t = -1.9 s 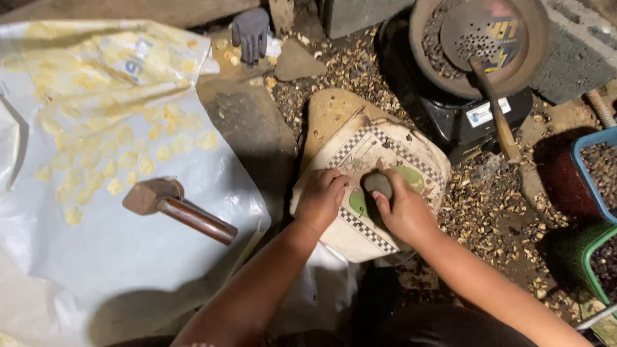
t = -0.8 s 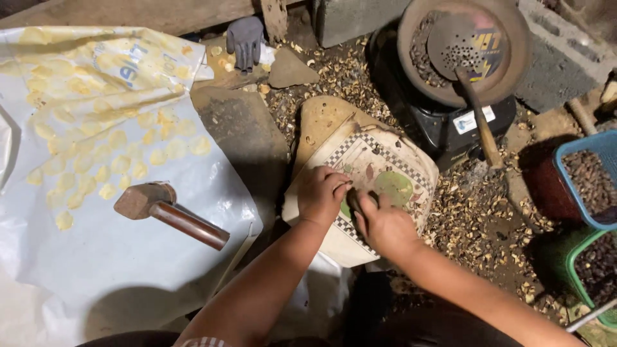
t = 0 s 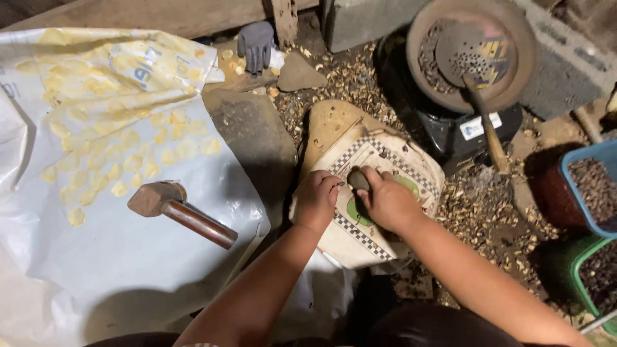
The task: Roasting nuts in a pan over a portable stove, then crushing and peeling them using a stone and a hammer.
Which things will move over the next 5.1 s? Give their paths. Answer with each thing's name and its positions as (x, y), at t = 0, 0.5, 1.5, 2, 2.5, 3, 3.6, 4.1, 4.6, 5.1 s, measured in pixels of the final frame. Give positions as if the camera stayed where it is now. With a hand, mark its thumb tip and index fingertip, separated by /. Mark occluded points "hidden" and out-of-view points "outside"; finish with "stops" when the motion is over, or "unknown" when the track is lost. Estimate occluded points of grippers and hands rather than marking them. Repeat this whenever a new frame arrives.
round grey stone: (359, 180) (350, 181) (395, 184) (366, 189) (370, 189) (365, 170) (349, 204) (347, 201) (402, 181) (413, 185)
left hand: (338, 188)/(340, 180) (332, 192)/(333, 178) (375, 184)/(375, 159) (346, 179)/(348, 174) (330, 197)/(324, 170) (330, 199)/(333, 171) (336, 220)/(330, 184) (334, 216)/(327, 183) (330, 217)/(329, 206) (336, 187)/(340, 182)
right hand: (360, 194)/(364, 170) (355, 198)/(351, 171) (393, 196)/(405, 173) (368, 202)/(371, 177) (373, 202)/(377, 179) (363, 177)/(376, 158) (348, 217)/(358, 193) (348, 207)/(359, 185) (391, 201)/(395, 166) (377, 193)/(378, 184)

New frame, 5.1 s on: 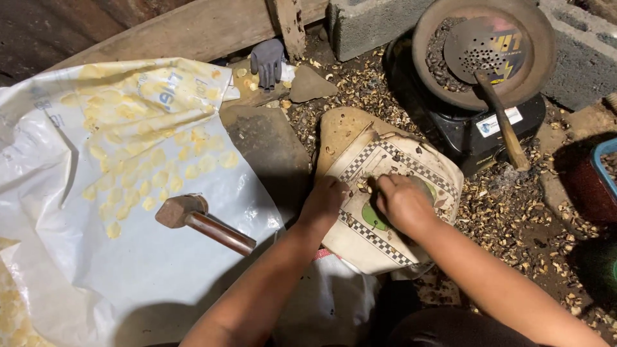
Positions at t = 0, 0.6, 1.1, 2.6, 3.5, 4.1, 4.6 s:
perforated metal skimmer with wooden handle: (484, 82) (484, 82) (484, 82) (522, 79) (522, 45) (503, 67) (489, 64)
handful of pale peeled nuts: hidden hidden (354, 188) (368, 218) (367, 223) hidden hidden
left hand: (343, 193)/(347, 189) (357, 184)/(357, 182) (351, 173)/(357, 177) (373, 196)/(373, 209) (370, 203)/(376, 217) (333, 193)/(339, 193) (40, 164)/(70, 159)
right hand: (383, 198)/(384, 189) (375, 194)/(373, 188) (397, 178)/(400, 175) (547, 126)/(553, 110) (540, 119)/(554, 103) (524, 117)/(533, 107) (266, 216)/(273, 180)

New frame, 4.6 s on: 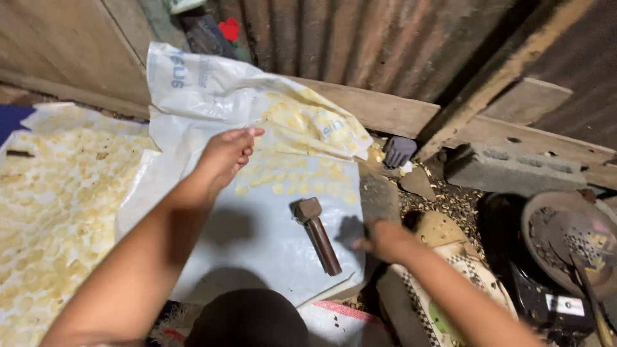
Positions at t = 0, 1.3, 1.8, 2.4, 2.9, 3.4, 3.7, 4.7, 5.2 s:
short heavy metal hammer: (316, 231) (374, 191) (391, 177) (360, 182) (372, 170) (338, 198) (338, 204) (337, 186) (359, 169)
left hand: (251, 129)/(263, 135) (324, 201)/(326, 192) (331, 194)/(329, 180) (302, 204)/(308, 198) (317, 193)/(316, 176) (298, 200)/(299, 192) (294, 203)/(297, 197) (281, 209)/(286, 203) (296, 196)/(290, 177)
right hand: (355, 246)/(368, 222) (365, 195)/(379, 195) (372, 190)/(379, 192) (348, 188)/(368, 186) (357, 181)/(367, 173) (335, 204)/(352, 199) (332, 206)/(349, 200) (323, 196)/(339, 191) (330, 184)/(336, 188)

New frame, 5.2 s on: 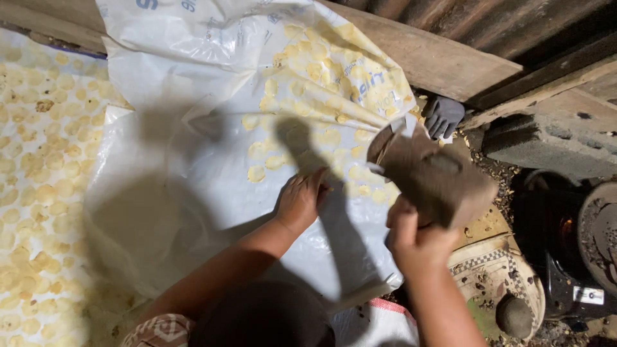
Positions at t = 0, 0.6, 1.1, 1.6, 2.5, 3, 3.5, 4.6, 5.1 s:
short heavy metal hammer: (430, 188) (367, 181) (357, 195) (340, 205) (376, 242) stops
perforated metal skimmer with wooden handle: hidden hidden hidden hidden (614, 284) outside (592, 281) outside (578, 275)
left hand: (327, 191)/(325, 167) (306, 187)/(301, 164) (309, 188)/(301, 162) (314, 189)/(312, 157) unknown
right hand: (396, 205)/(398, 209) (349, 194)/(369, 193) (345, 207)/(364, 205) (339, 217)/(356, 213) outside outside (589, 321)/(585, 312) outside (580, 320)/(578, 311)

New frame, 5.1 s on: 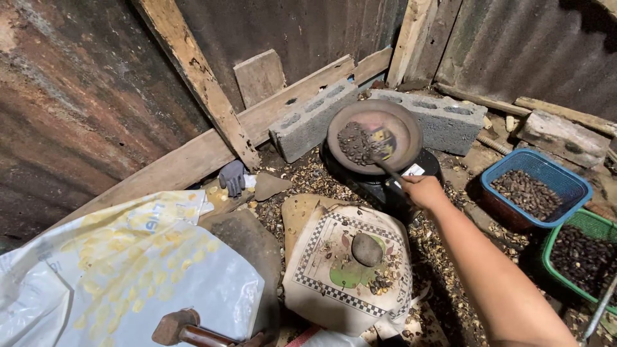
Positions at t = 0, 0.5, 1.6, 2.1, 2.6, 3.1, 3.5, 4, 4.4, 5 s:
round grey stone: (366, 250) (366, 250) (355, 247) (419, 219) (468, 212) (356, 279) stops
perforated metal skimmer with wooden handle: (380, 160) (381, 139) (378, 149) (378, 149) (378, 149) (378, 149) (381, 152) (419, 116) (389, 131) (384, 147)
checker-bordered cloth with apple print: (348, 267) (348, 267) (344, 266) (362, 261) (386, 253) (343, 259) (338, 263) stops
right hand: (404, 185)/(402, 179) (410, 188)/(408, 169) (358, 270)/(347, 242) (411, 234)/(416, 202) (460, 224)/(469, 189) (375, 291)/(344, 268) (405, 187)/(419, 182) (437, 190)/(438, 157) (412, 193)/(412, 165) (417, 186)/(408, 176)

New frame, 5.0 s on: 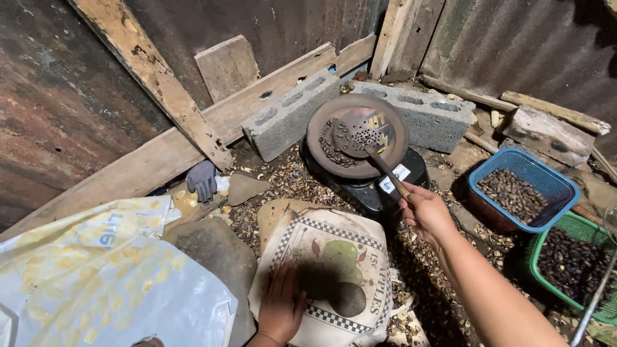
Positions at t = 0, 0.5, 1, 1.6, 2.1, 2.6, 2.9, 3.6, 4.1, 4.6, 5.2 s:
round grey stone: (347, 299) (347, 299) (347, 299) (347, 299) (347, 299) (347, 299) (347, 299) (337, 271) (333, 264) (311, 274) (318, 274)
perforated metal skimmer with wooden handle: (371, 151) (376, 147) (367, 158) (357, 164) (357, 165) (361, 230) (361, 147) (340, 160) stops
left hand: (303, 293)/(293, 267) (302, 294)/(292, 266) (302, 293)/(292, 266) (303, 293)/(293, 266) (303, 295)/(293, 266) (331, 279)/(297, 239) (316, 283)/(314, 270) (316, 287)/(313, 276) (303, 278)/(301, 271) (298, 280)/(298, 271) (297, 283)/(295, 277)
right hand: (406, 195)/(396, 183) (407, 195)/(403, 184) (412, 205)/(401, 191) (412, 210)/(400, 195) (411, 215)/(400, 200) (446, 279)/(435, 257) (406, 194)/(403, 182) (333, 286)/(335, 260) (324, 268)/(334, 251) (306, 284)/(310, 261) (313, 285)/(320, 264)

